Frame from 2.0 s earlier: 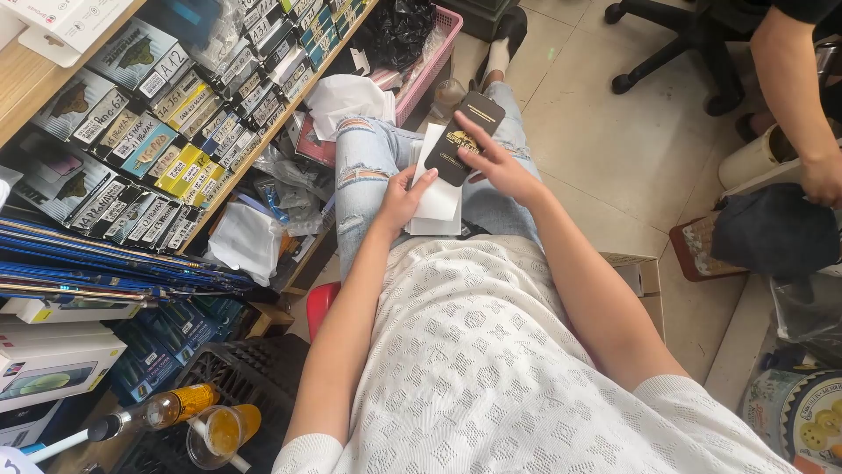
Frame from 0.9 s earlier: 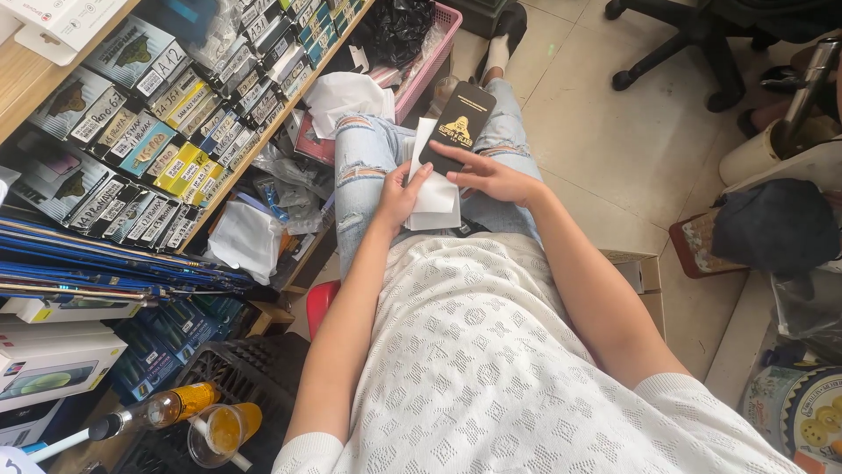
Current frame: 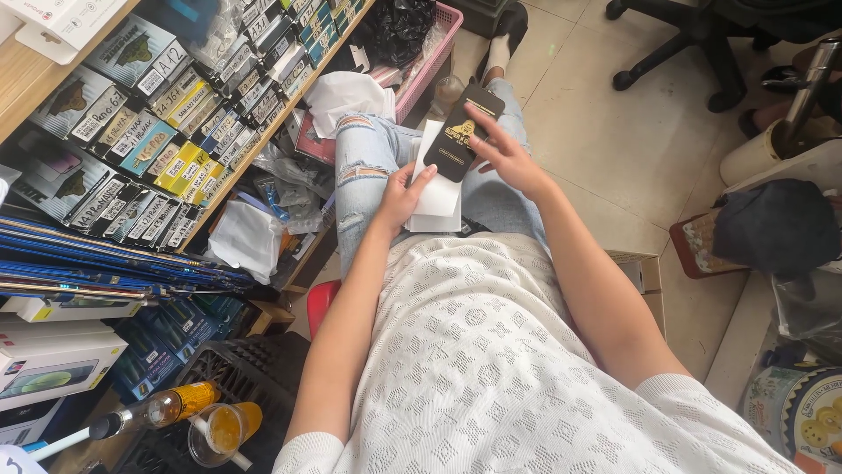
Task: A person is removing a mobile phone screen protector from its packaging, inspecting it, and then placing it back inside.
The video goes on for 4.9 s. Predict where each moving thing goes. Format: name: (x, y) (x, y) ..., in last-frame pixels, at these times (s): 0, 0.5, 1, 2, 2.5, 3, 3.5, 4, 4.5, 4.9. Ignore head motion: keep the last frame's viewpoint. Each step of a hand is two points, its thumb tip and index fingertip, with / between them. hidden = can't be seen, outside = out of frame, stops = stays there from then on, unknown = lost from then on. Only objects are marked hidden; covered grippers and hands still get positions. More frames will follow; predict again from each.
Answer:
black screen protector with gold logo: (463, 133) (457, 127) (464, 132) (498, 100) (465, 122) (461, 131) (465, 120) (455, 159) hidden hidden
translucent white sleeve: (438, 188) (434, 185) (440, 191) (437, 189) (440, 187) (440, 186) (445, 168) (451, 164) (633, 146) (630, 280)
left hand: (442, 167)/(443, 169) (432, 164)/(435, 168) (440, 167)/(442, 170) (442, 164)/(444, 170) (439, 159)/(447, 169) (436, 166)/(445, 166) (436, 167)/(443, 169) (425, 158)/(443, 167) (443, 174)/(448, 172) (447, 173)/(453, 168)
right hand: (467, 138)/(464, 104) (458, 159)/(444, 149) (472, 135)/(475, 123) (504, 108)/(507, 106) (476, 129)/(472, 123) (469, 139)/(485, 92) (475, 135)/(483, 102) (477, 138)/(479, 126) (688, 145)/(679, 147) (661, 272)/(658, 275)

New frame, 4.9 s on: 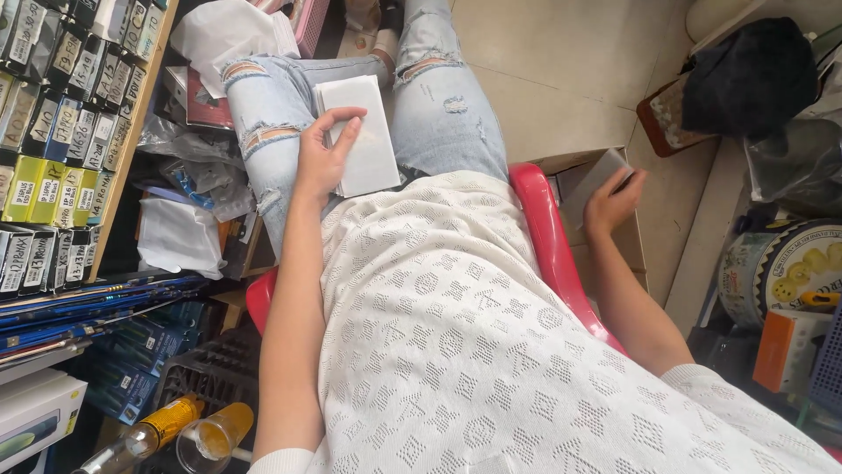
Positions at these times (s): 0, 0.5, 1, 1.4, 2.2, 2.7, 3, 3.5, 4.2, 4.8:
translucent white sleeve: (595, 184) (572, 182) (580, 178) hidden hidden hidden hidden hidden hidden hidden
black screen protector with gold logo: hidden hidden hidden hidden (358, 102) (359, 111) (370, 94) (408, 13) (368, 59) (339, 51)
translucent white sleeve: (360, 136) (360, 136) (360, 136) (360, 136) (358, 104) (359, 112) (362, 111) (359, 107) (358, 132) (349, 126)
left hand: (359, 119)/(365, 111) (360, 119)/(365, 113) (359, 119)/(365, 111) (345, 120)/(348, 109) (352, 115)/(333, 88) (363, 121)/(355, 121) (364, 122)/(357, 120) (356, 114)/(353, 116) (348, 110)/(354, 128) (326, 109)/(336, 111)
right hand: (625, 169)/(623, 173) (591, 182)/(592, 186) (592, 187)/(607, 180) (533, 60)/(533, 58) (386, 43)/(382, 32) (378, 48)/(377, 60) (387, 22)/(387, 30) outside/(436, 0) (384, 27)/(389, 31) (334, 123)/(305, 95)

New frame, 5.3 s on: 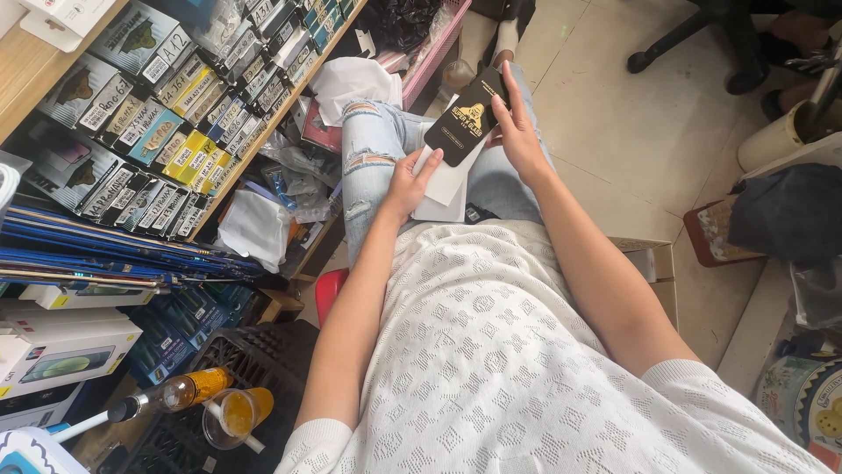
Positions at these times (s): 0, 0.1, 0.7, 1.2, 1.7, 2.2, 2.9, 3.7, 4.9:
black screen protector with gold logo: (467, 117) (468, 117) (466, 110) (463, 112) (457, 107) (447, 102) (465, 114) stops
left hand: (440, 153)/(446, 160) (440, 152)/(443, 164) (441, 145)/(443, 163) (442, 142)/(443, 163) (430, 146)/(438, 148) (424, 143)/(430, 148) (437, 150)/(441, 161) (444, 145)/(444, 163) (435, 151)/(443, 152)
right hand: (495, 99)/(505, 65) (489, 101)/(497, 66) (442, 150)/(430, 119) (456, 133)/(457, 90) (463, 127)/(456, 90) (452, 152)/(435, 120) (491, 105)/(499, 68) (453, 132)/(448, 100) (481, 109)/(486, 75)

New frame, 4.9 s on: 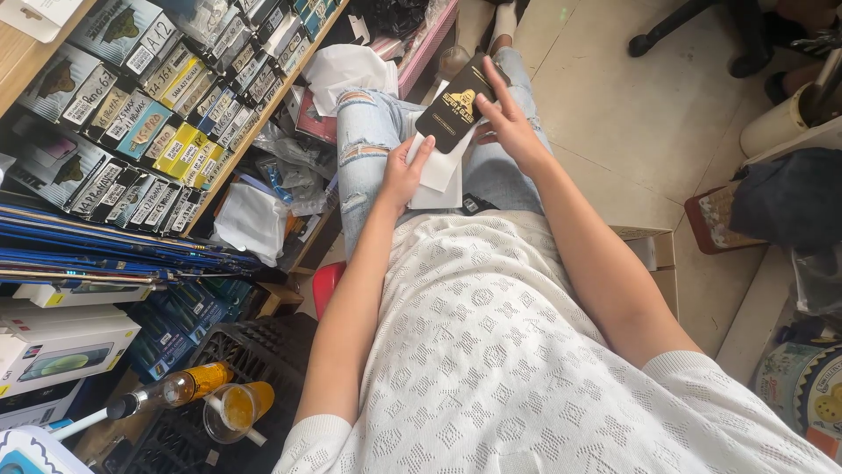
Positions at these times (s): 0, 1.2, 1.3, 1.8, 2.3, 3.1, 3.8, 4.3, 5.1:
black screen protector with gold logo: (460, 104) (453, 97) (454, 98) (465, 107) (465, 104) (455, 98) (453, 96) (444, 88) (462, 101)
left hand: (432, 140)/(440, 141) (429, 133)/(431, 154) (431, 131)/(433, 150) (443, 139)/(440, 159) (436, 139)/(436, 156) (426, 136)/(435, 137) (426, 136)/(434, 140) (423, 127)/(431, 142) (435, 138)/(435, 155)
right hand: (479, 96)/(484, 60) (433, 149)/(421, 115) (433, 160)/(418, 123) (483, 90)/(500, 49) (437, 156)/(424, 119) (456, 128)/(450, 85) (479, 99)/(494, 52) (440, 150)/(423, 132) (446, 155)/(433, 124)

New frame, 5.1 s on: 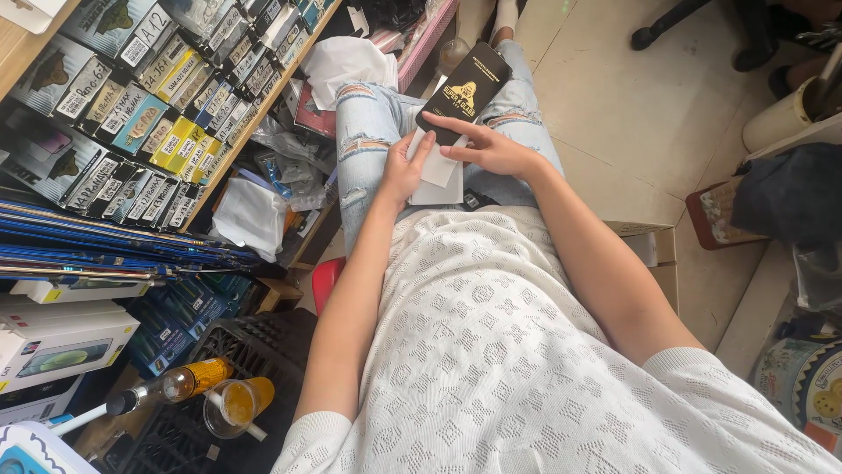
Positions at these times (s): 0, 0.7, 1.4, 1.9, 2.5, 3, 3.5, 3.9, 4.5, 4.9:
black screen protector with gold logo: (463, 95) (466, 94) (485, 89) (493, 66) (473, 94) (459, 101) (442, 158) hidden hidden hidden
translucent white sleeve: (441, 159) (444, 158) (443, 161) (447, 158) (448, 161) (445, 160) (440, 159) (509, 92) (645, 232) (626, 250)
left hand: (435, 133)/(436, 150) (434, 135)/(439, 144) (430, 133)/(436, 142) (437, 135)/(442, 139) (436, 136)/(440, 146) (433, 134)/(436, 144) (426, 130)/(432, 139) (416, 128)/(442, 135) (423, 130)/(446, 138) (424, 129)/(446, 138)
right hand: (447, 150)/(433, 118) (477, 95)/(473, 89) (500, 81)/(492, 75) (508, 70)/(507, 65) (481, 95)/(503, 53) (473, 103)/(471, 77) (458, 121)/(453, 113) (545, 66)/(547, 53) (684, 220)/(679, 224) (641, 257)/(642, 258)

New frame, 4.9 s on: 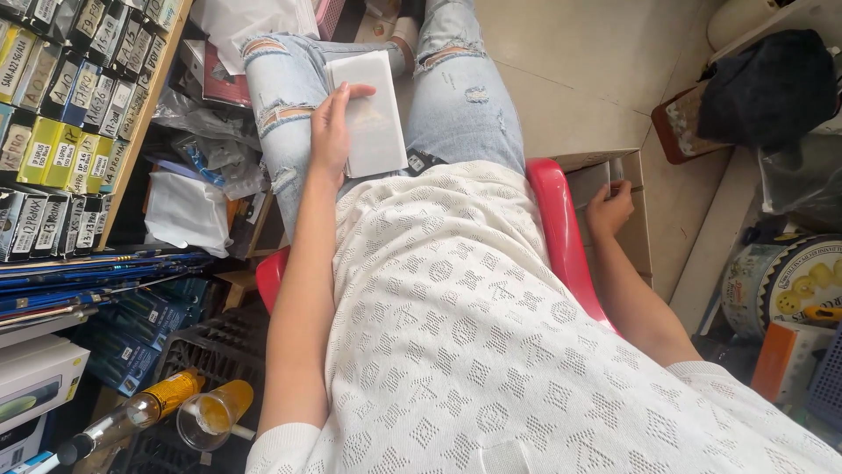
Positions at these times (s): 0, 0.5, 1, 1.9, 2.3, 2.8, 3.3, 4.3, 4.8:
black screen protector with gold logo: hidden hidden hidden (388, 106) (384, 114) (381, 116) (392, 95) outside (401, 45)
translucent white sleeve: (370, 115) (370, 115) (370, 115) (389, 106) (384, 114) (382, 115) (387, 113) (379, 99) (384, 123)
left hand: (344, 86)/(373, 93) (346, 87)/(375, 94) (353, 101)/(367, 79) (378, 101)/(374, 97) (387, 103)/(385, 111) (394, 110)/(382, 113) (401, 115)/(390, 117) (380, 96)/(383, 98) (372, 100)/(382, 100)
right hand: (608, 186)/(609, 187) (606, 201)/(612, 190) (587, 64)/(592, 55) (407, 47)/(405, 36) (402, 39)/(402, 58) (392, 50)/(391, 44) (405, 30)/(403, 38) outside (422, 17)/outside

